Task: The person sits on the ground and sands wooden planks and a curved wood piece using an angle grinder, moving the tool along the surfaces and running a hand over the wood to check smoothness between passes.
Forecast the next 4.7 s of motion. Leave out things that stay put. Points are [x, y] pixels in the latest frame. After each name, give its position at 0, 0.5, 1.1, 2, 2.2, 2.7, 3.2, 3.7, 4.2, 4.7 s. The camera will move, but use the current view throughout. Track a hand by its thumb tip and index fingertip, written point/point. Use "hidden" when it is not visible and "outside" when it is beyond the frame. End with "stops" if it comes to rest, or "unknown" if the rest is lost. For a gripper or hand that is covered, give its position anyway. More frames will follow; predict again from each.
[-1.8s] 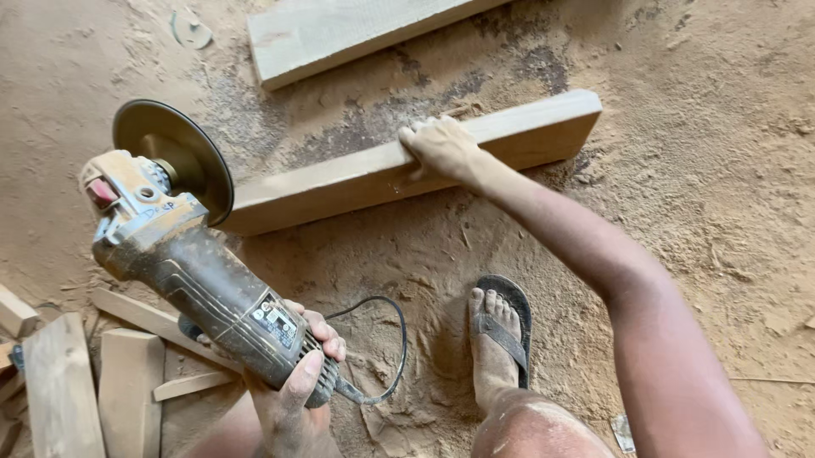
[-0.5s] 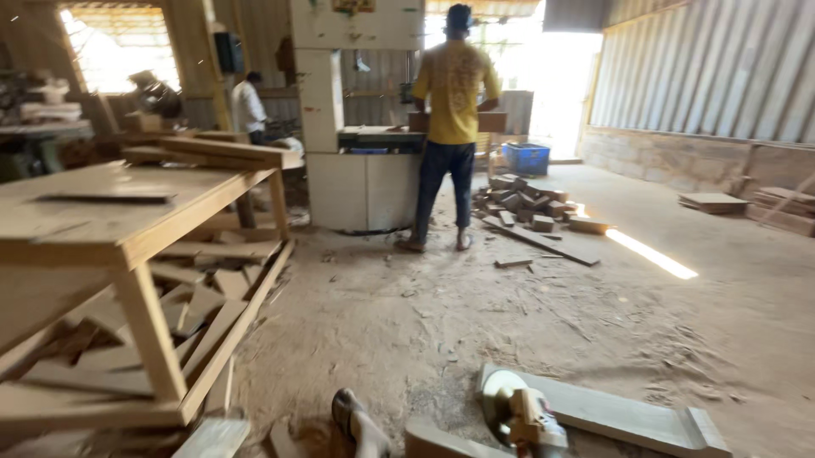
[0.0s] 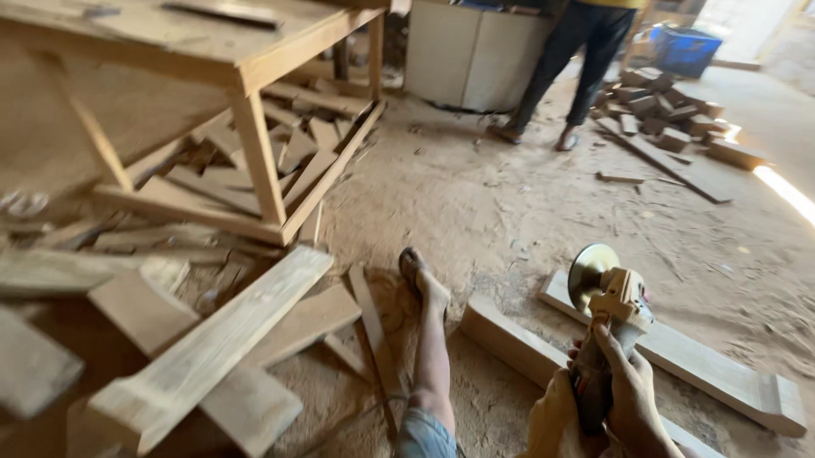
corded angle grinder with sanding disc: [609, 333] [587, 299] [688, 364] [794, 378] [793, 387] [784, 395] [775, 402] outside outside outside
brown wooden plank with curved end: [567, 379] [567, 379] [567, 379] [595, 252] [648, 221] [684, 209] [723, 239] outside outside outside
right hand: [606, 336]/[589, 341] [576, 299]/[569, 302] [675, 360]/[665, 360] [782, 360]/[770, 362] [777, 373]/[766, 374] [756, 361]/[748, 361] [786, 374]/[780, 373] outside outside outside/[790, 447]

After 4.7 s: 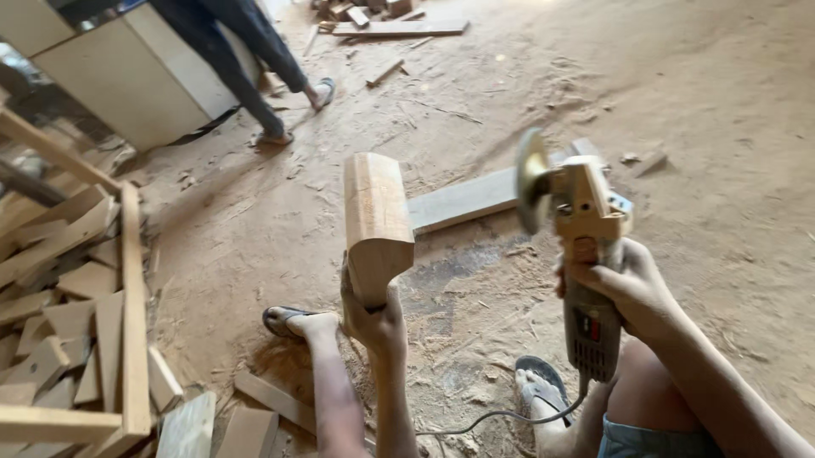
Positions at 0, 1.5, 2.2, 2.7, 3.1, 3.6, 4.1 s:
corded angle grinder with sanding disc: [590, 248] [585, 238] [537, 222] [513, 190] [524, 223] [527, 236] [497, 181]
brown wooden plank with curved end: [379, 248] [405, 232] [407, 242] [398, 241] [375, 235] [374, 244] [374, 241]
left hand: [387, 283]/[348, 270] [409, 288]/[366, 266] [406, 308]/[369, 279] [403, 309]/[360, 287] [391, 298]/[354, 284] [396, 299]/[353, 276] [389, 306]/[352, 294]
right hand: [578, 269]/[568, 253] [556, 276]/[541, 244] [521, 258]/[509, 233] [505, 219]/[496, 199] [512, 264]/[496, 238] [516, 278]/[494, 246] [488, 206]/[483, 191]

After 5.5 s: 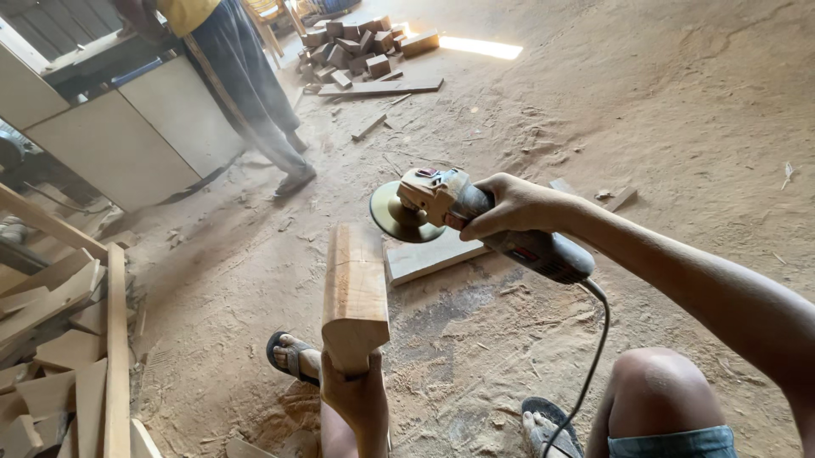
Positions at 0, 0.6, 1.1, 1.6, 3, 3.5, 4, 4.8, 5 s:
corded angle grinder with sanding disc: [474, 216] [466, 242] [435, 271] [449, 228] [527, 299] [517, 308] [514, 288] [489, 234] [492, 221]
brown wooden plank with curved end: [355, 299] [369, 308] [366, 328] [357, 315] [368, 304] [369, 304] [366, 307] [359, 315] [365, 312]
left hand: [378, 352]/[342, 340] [379, 356]/[338, 333] [381, 355]/[334, 330] [376, 362]/[345, 357] [382, 355]/[340, 332] [382, 357]/[342, 333] [382, 357]/[346, 342] [380, 363]/[345, 353] [385, 359]/[348, 346]
right hand: [466, 240]/[463, 227] [459, 274]/[447, 246] [430, 316]/[411, 279] [440, 251]/[437, 236] [511, 347]/[497, 308] [512, 357]/[480, 311] [506, 329]/[485, 293] [481, 257]/[477, 240] [476, 240]/[480, 228]

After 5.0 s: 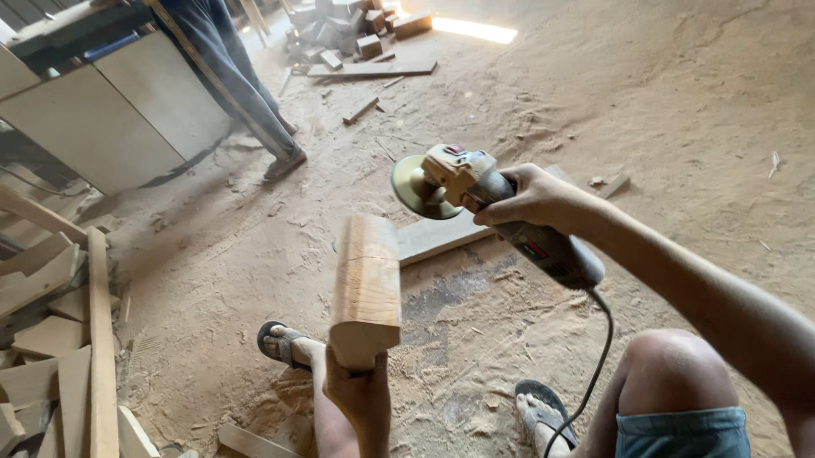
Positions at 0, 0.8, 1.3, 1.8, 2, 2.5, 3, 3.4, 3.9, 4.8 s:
corded angle grinder with sanding disc: [497, 204] [570, 260] [538, 232] [591, 184] [646, 175] [686, 290] [658, 352] [631, 364] [645, 376] [652, 371]
brown wooden plank with curved end: [364, 295] [400, 325] [416, 327] [411, 313] [420, 288] [465, 355] [461, 378] [470, 366] [481, 361] [488, 353]
left hand: [385, 342]/[347, 329] [430, 338]/[390, 308] [427, 349]/[388, 319] [435, 312]/[410, 292] [462, 270]/[438, 251] [527, 351]/[532, 328] [522, 372]/[527, 382] [521, 369]/[525, 368] [511, 363]/[516, 366] [507, 361]/[508, 364]
right hand: [481, 223]/[483, 211] [568, 311]/[540, 270] [537, 270]/[527, 248] [571, 190]/[573, 187] [627, 169]/[624, 173] [678, 294]/[672, 290] [647, 355]/[648, 351] [621, 376]/[626, 364] [637, 379]/[638, 384] [644, 369]/[645, 374]

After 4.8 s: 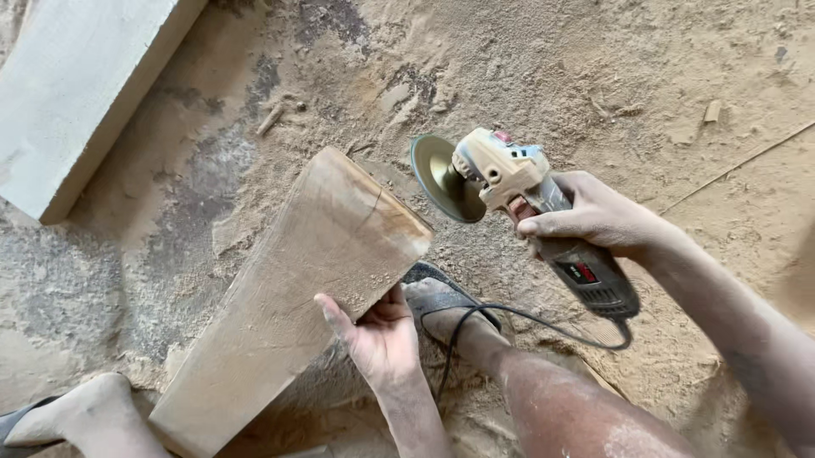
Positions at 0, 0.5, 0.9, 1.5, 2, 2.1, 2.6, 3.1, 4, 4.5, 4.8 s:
corded angle grinder with sanding disc: [528, 210] [511, 216] [515, 214] [497, 222] [510, 207] [509, 207] [469, 167] [531, 208] [461, 254] [488, 244] [485, 270]
brown wooden plank with curved end: [293, 299] [291, 297] [287, 296] [282, 302] [285, 309] [281, 310] [286, 329] [268, 316] [251, 348] [264, 344] [266, 341]
left hand: [324, 308]/[334, 273] [320, 301]/[334, 263] [324, 297]/[335, 261] [329, 301]/[340, 269] [332, 304]/[344, 271] [329, 308]/[343, 273] [343, 305]/[355, 273] [310, 317]/[330, 276] [259, 383]/[281, 329] [268, 387]/[286, 338] [274, 376]/[296, 328]
right hand: [522, 225]/[517, 203] [502, 269]/[497, 205] [499, 267]/[504, 207] [484, 271]/[480, 204] [498, 246]/[498, 205] [501, 241]/[494, 204] [461, 230]/[462, 168] [527, 249]/[520, 216] [467, 306]/[427, 246] [478, 286]/[466, 249] [489, 314]/[464, 270]

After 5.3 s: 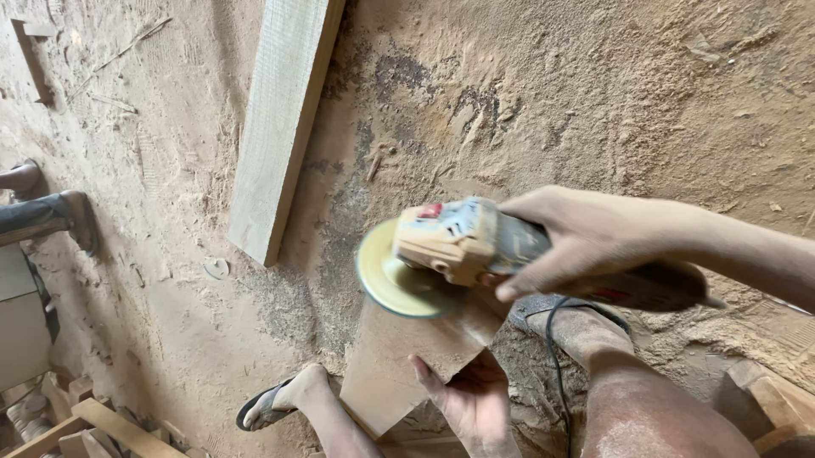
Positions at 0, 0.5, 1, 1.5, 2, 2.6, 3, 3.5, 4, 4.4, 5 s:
corded angle grinder with sanding disc: [509, 254] [519, 227] [507, 227] [526, 197] [564, 208] [558, 191] [540, 192] [599, 197] [563, 178] [565, 208] [626, 164]
brown wooden plank with curved end: [401, 356] [396, 338] [402, 336] [402, 335] [408, 330] [410, 333] [414, 335] [389, 344] [398, 342] [409, 335] [364, 311]
left hand: [414, 365]/[435, 326] [402, 372]/[418, 335] [405, 371]/[423, 330] [407, 368]/[421, 330] [425, 343]/[435, 314] [451, 327]/[461, 306] [473, 318]/[479, 303] [473, 314]/[480, 291] [460, 325]/[470, 301] [452, 326]/[460, 304] [421, 245]/[431, 226]
right hand: [507, 296]/[495, 256] [502, 259]/[516, 233] [491, 269]/[499, 235] [506, 256]/[496, 199] [558, 260]/[538, 198] [537, 256]/[534, 182] [520, 248]/[522, 177] [592, 263]/[582, 184] [549, 208]/[558, 178] [559, 248]/[548, 199] [604, 189]/[611, 161]

